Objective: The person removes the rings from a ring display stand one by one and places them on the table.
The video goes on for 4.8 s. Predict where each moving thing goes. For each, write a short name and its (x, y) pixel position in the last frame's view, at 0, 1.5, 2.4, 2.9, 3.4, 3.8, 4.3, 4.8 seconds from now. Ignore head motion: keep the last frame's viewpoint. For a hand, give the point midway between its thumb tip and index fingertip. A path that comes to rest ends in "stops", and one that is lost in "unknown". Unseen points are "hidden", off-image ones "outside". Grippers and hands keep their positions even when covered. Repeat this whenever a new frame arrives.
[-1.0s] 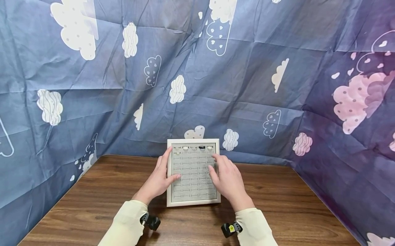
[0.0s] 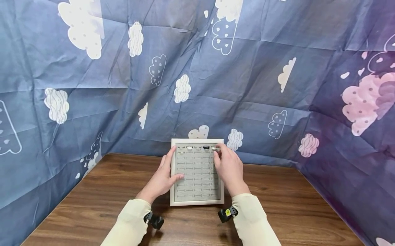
shiny metal band ring: (214, 148) (214, 149) (226, 159) hidden hidden hidden hidden hidden
right hand: (221, 149) (222, 150) (235, 159) (241, 164) (243, 173) (245, 177) (246, 184) (246, 189)

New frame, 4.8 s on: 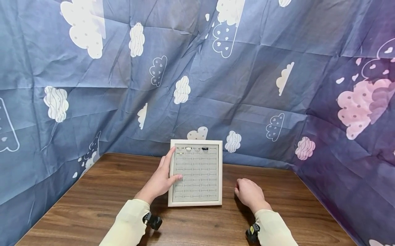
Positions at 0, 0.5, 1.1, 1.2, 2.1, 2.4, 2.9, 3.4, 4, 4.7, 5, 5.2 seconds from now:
right hand: (244, 190) (245, 193) (241, 186) (240, 184) (229, 169) (225, 165) (221, 159) (217, 154) (212, 151) stops

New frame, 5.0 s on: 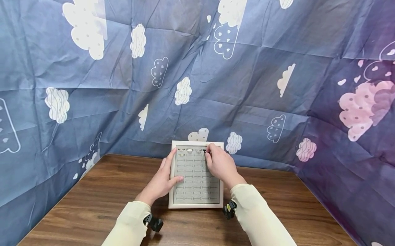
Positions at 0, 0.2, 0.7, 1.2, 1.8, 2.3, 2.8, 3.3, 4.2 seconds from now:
black band ring: (206, 151) (205, 151) (208, 153) (210, 155) (218, 157) (226, 160) (233, 166) (239, 172) (245, 185)
right hand: (213, 154) (214, 154) (216, 156) (217, 157) (225, 159) (234, 163) (241, 169) (248, 174) (253, 188)

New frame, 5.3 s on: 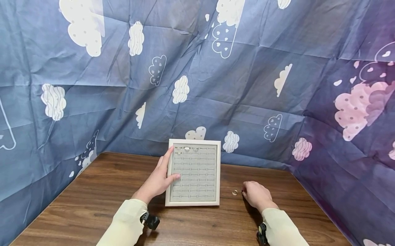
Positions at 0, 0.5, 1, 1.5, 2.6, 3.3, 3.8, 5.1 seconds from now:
thin silver ring: (195, 150) (195, 150) (195, 150) (195, 150) (195, 150) (195, 149) (195, 149) (208, 155)
right hand: (250, 193) (250, 183) (240, 167) (229, 161) (206, 151) (201, 150) (202, 151) (215, 157)

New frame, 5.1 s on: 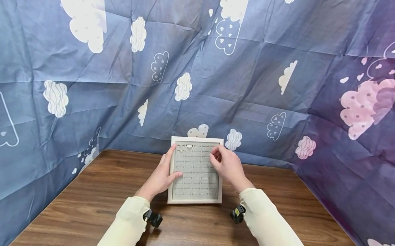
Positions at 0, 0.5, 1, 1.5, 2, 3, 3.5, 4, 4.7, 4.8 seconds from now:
thin silver ring: (210, 153) (218, 160) (225, 166) (234, 181) (236, 190) (238, 199) stops
right hand: (217, 156) (225, 162) (234, 168) (242, 183) (244, 192) (246, 201) (244, 193) (234, 174) (218, 164) (215, 163)

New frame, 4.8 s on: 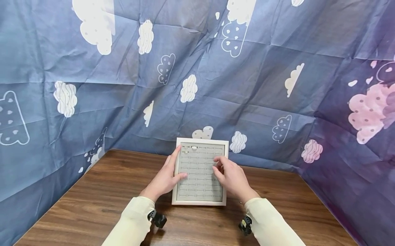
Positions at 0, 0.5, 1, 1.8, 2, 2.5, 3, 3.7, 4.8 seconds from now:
wide silver ring: (194, 147) (194, 147) (194, 147) (195, 150) (195, 151) (200, 154) (209, 158) (227, 168) (247, 187)
right hand: (220, 165) (210, 157) (203, 150) (201, 151) (202, 152) (207, 157) (217, 161) (236, 170) (255, 189)

